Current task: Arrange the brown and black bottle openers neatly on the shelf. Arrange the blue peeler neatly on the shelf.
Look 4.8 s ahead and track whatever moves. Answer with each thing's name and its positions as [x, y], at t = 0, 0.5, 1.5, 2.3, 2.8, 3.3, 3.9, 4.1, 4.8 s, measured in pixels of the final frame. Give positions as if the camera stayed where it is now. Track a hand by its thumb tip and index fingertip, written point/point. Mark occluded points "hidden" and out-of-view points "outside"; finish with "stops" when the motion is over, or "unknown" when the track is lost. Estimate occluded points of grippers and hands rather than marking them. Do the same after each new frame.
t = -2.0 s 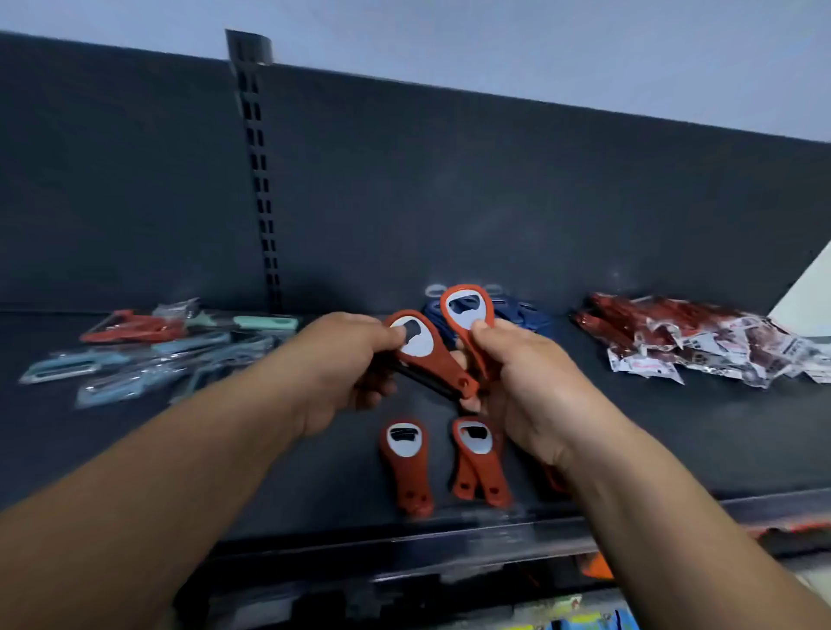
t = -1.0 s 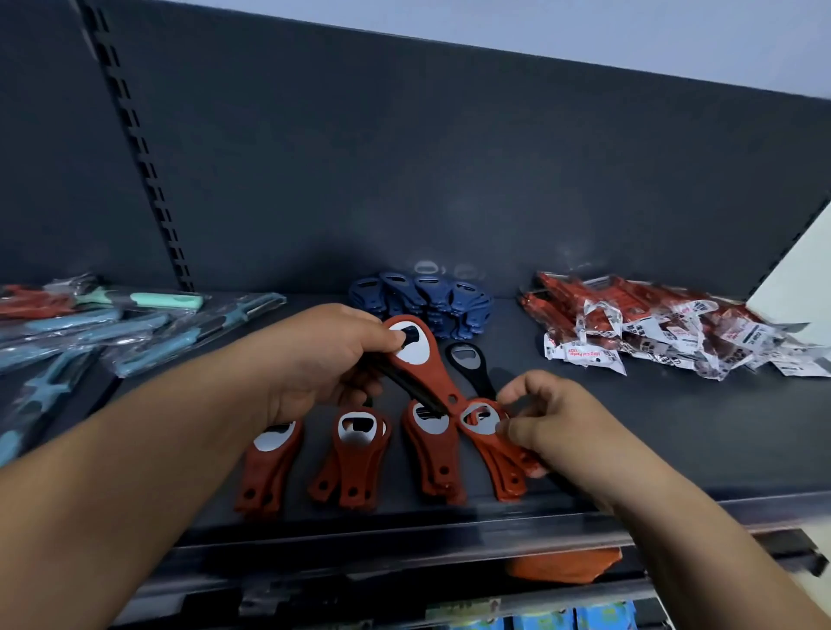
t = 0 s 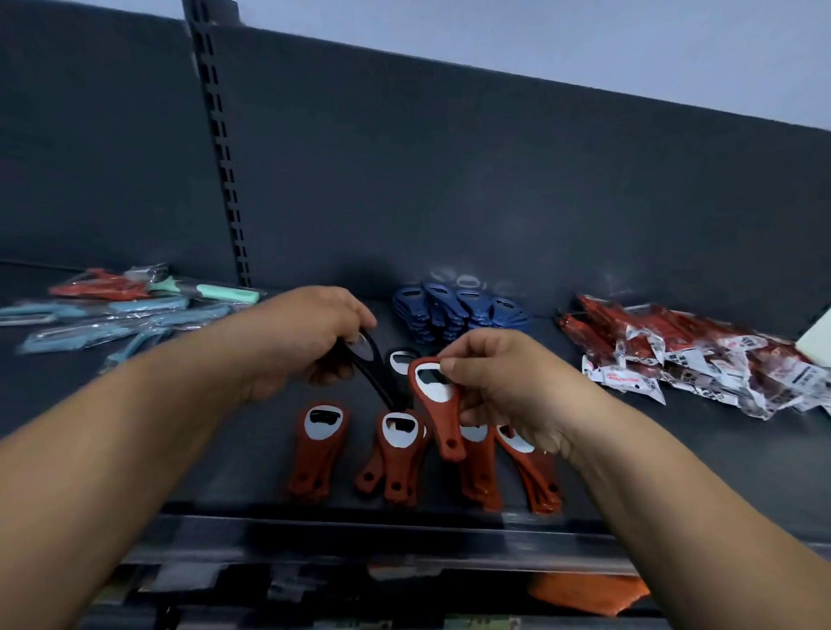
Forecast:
brown bottle opener: [439, 403] [375, 419] [321, 442] stops
black bottle opener: [374, 368] [313, 365] [422, 323] [358, 359] [363, 371] [356, 368] stops
bunch of wrapped blue peelers: [117, 325] [117, 325] [117, 325] [117, 325] [117, 325] [117, 325] [117, 325] [117, 325] [98, 321]
left hand: [352, 336]/[378, 329] [309, 331]/[326, 322] [420, 277]/[421, 265] [358, 341]/[362, 324] [371, 370]/[364, 352] [364, 368]/[354, 351] [224, 333]/[236, 304] [84, 335]/[108, 308] outside/[14, 301]
right hand: [437, 367]/[435, 370] [382, 380]/[382, 379] [422, 307]/[419, 288] [431, 338]/[419, 325] [401, 373]/[398, 342] [401, 371]/[397, 341] [279, 349]/[280, 314] [161, 359]/[196, 347] [129, 339]/[133, 343]

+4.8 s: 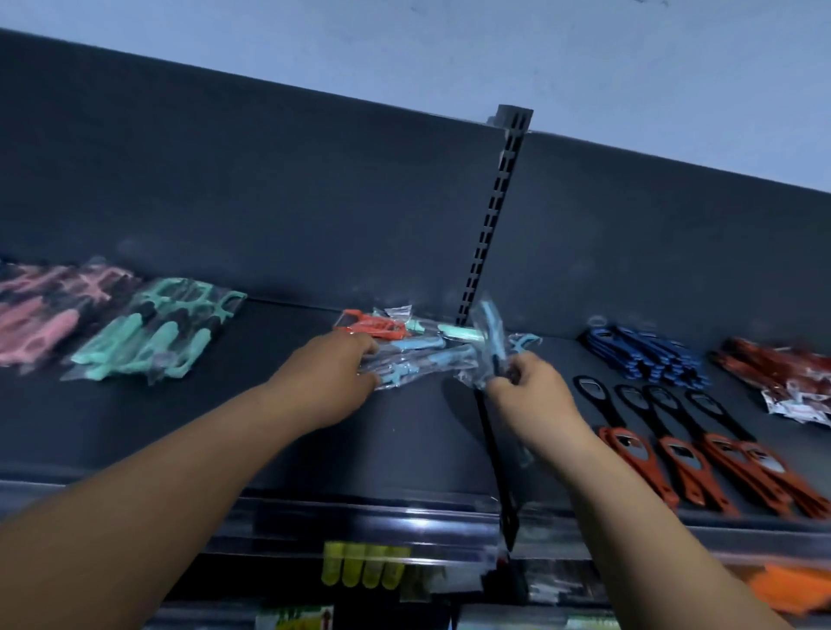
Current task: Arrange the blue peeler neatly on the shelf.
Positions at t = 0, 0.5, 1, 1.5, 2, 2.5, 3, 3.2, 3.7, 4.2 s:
bunch of wrapped blue peelers: [428, 361] [437, 357] [381, 370] [339, 393] [280, 341] [266, 336] [69, 240] outside outside outside
left hand: [380, 373]/[380, 345] [413, 377]/[392, 338] [332, 359]/[374, 355] [323, 382]/[326, 367] [265, 336]/[269, 313] [253, 338]/[265, 327] [67, 265]/[69, 224] outside outside outside
right hand: [493, 379]/[496, 382] [488, 358]/[518, 346] [405, 375]/[409, 339] [318, 394]/[351, 366] [267, 343]/[274, 319] [268, 343]/[276, 324] [65, 259]/[77, 237] outside outside outside

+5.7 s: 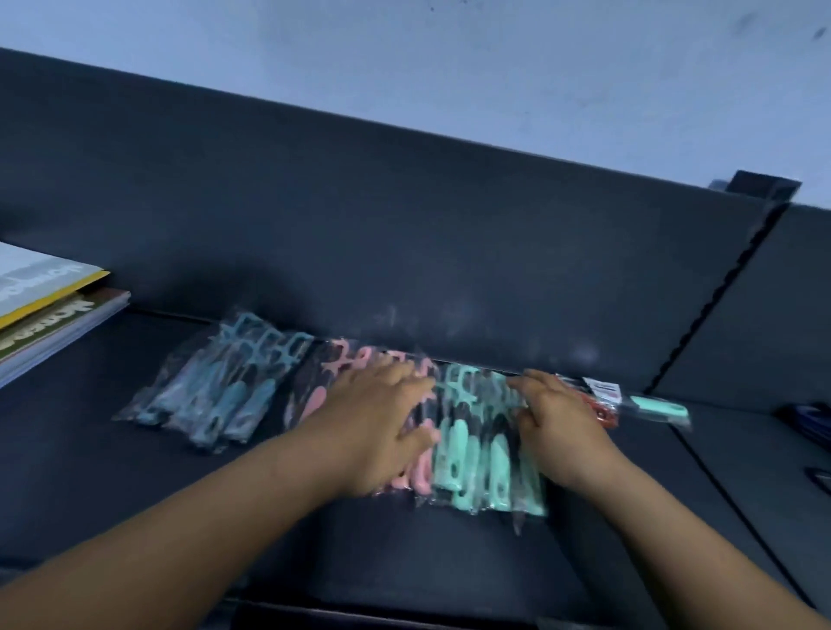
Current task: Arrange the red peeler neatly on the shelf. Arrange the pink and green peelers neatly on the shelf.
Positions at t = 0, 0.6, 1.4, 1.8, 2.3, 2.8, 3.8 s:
wrapped red peeler: [596, 408] [622, 402] outside outside outside outside hidden
wrapped green peeler: [647, 408] [647, 408] [647, 408] [647, 408] [647, 408] [647, 408] [621, 400]
bunch of wrapped green peelers: [483, 439] [498, 416] stops
left hand: [443, 420]/[436, 360] [597, 423]/[569, 363] [784, 376]/[803, 392] outside outside outside [716, 433]/[674, 389]
right hand: [517, 412]/[504, 378] [624, 408]/[623, 428] outside outside outside outside [725, 427]/[691, 407]

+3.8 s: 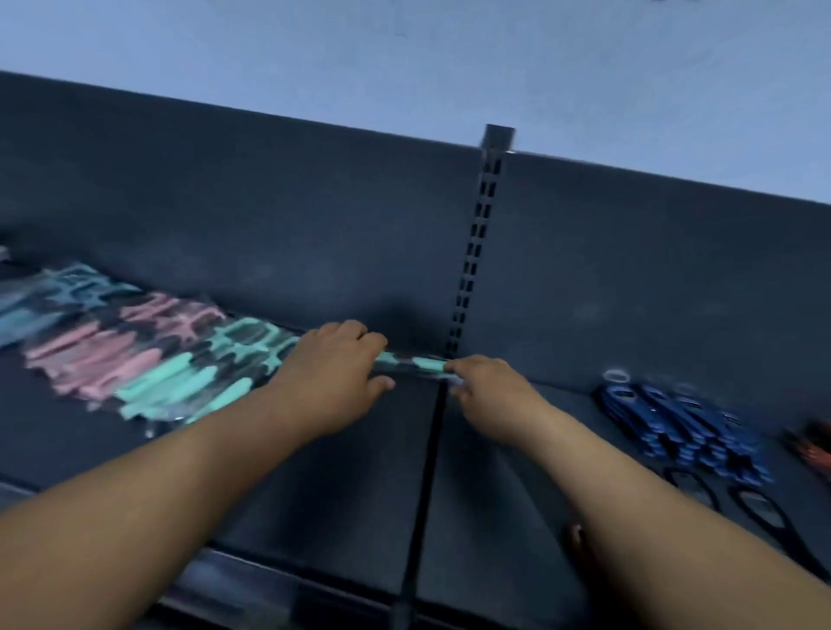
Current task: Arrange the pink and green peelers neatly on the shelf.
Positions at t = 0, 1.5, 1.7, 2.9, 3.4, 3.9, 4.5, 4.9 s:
bunch of wrapped green peelers: [208, 373] [321, 375] [321, 367] [367, 386] stops
bunch of wrapped pink peelers: [119, 348] [119, 348] [119, 348] [115, 334] [151, 333] stops
left hand: [397, 375]/[386, 336] [291, 446]/[311, 359] [281, 426]/[317, 355] [34, 412]/[130, 320] [121, 371]/[156, 314] [123, 370]/[162, 320] outside/[1, 281] outside/[8, 285]
right hand: [455, 383]/[445, 366] [294, 434]/[324, 373] [304, 425]/[328, 371] [37, 389]/[121, 330] [108, 380]/[149, 326] [82, 363]/[154, 326] outside/[4, 291] outside

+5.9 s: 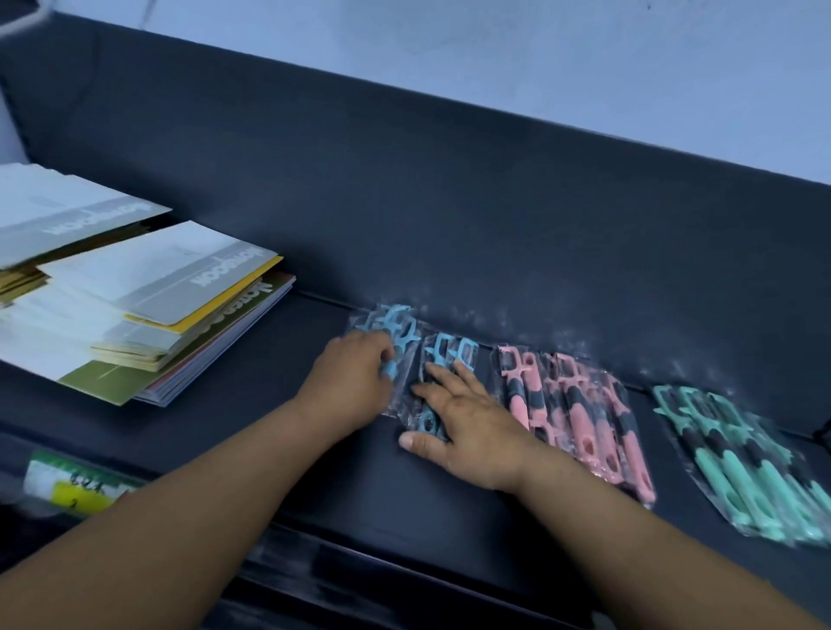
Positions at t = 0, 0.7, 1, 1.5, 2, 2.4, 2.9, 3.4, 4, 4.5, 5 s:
bunch of wrapped blue peelers: [413, 370] [395, 361] [396, 359] [402, 361] [401, 369] [398, 369] [403, 362] [382, 358] [376, 363] stops
bunch of wrapped green peelers: [740, 462] [740, 462] [740, 462] [740, 462] [740, 462] [740, 462] [740, 462] [740, 462] [740, 462] [740, 462] [710, 444]
bunch of wrapped pink peelers: [574, 418] [574, 418] [574, 418] [574, 418] [574, 418] [574, 418] [574, 418] [567, 407] [563, 409] [555, 408] [532, 381]
wrapped blue peeler: hidden [340, 336] [330, 336] [324, 339] [333, 319] [346, 343] [340, 346] [340, 346] [340, 346] [340, 346] hidden
left hand: [391, 372]/[393, 357] [356, 349]/[352, 355] [405, 387]/[371, 376] [399, 371]/[365, 370] [339, 322]/[319, 350] [357, 366]/[353, 335] [392, 408]/[390, 348] [495, 440]/[484, 353] [611, 493]/[608, 413] [673, 505]/[622, 404] outside/[771, 459]
right hand: [399, 438]/[411, 379] [390, 429]/[394, 362] [397, 427]/[402, 363] [394, 430]/[412, 359] [392, 430]/[410, 357] [387, 432]/[405, 363] [399, 416]/[409, 358] [499, 437]/[516, 365] [599, 468]/[602, 416] [625, 455]/[623, 402] [807, 546]/[788, 463]

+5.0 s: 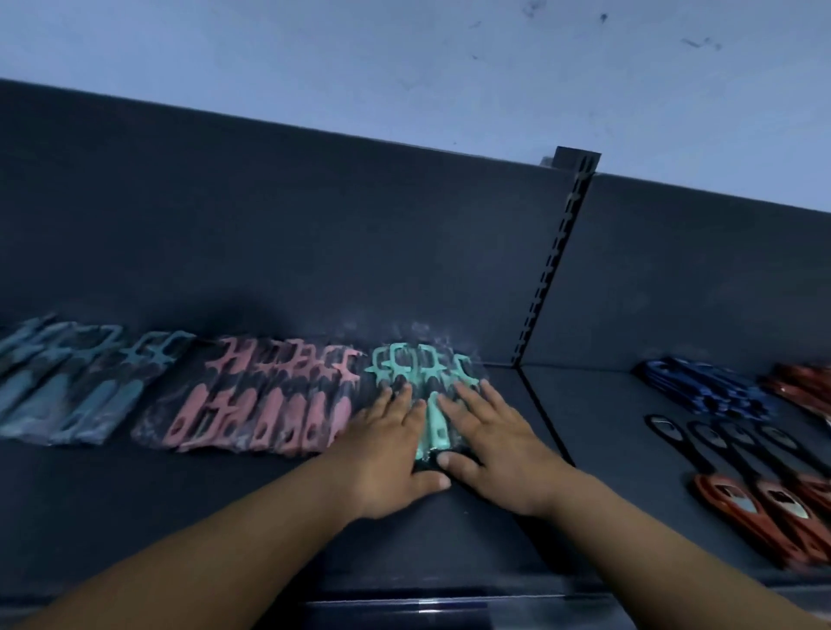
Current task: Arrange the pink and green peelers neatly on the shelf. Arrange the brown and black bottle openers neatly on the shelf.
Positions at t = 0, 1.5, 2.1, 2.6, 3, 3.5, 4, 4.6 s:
bunch of wrapped green peelers: [423, 390] [454, 400] stops
left hand: [451, 472]/[426, 388] [681, 464]/[631, 383] [825, 516]/[778, 462] outside/[804, 474] outside outside outside outside
right hand: [437, 456]/[438, 388] [656, 446]/[637, 402] outside/[816, 468] outside outside/[830, 527] outside outside outside

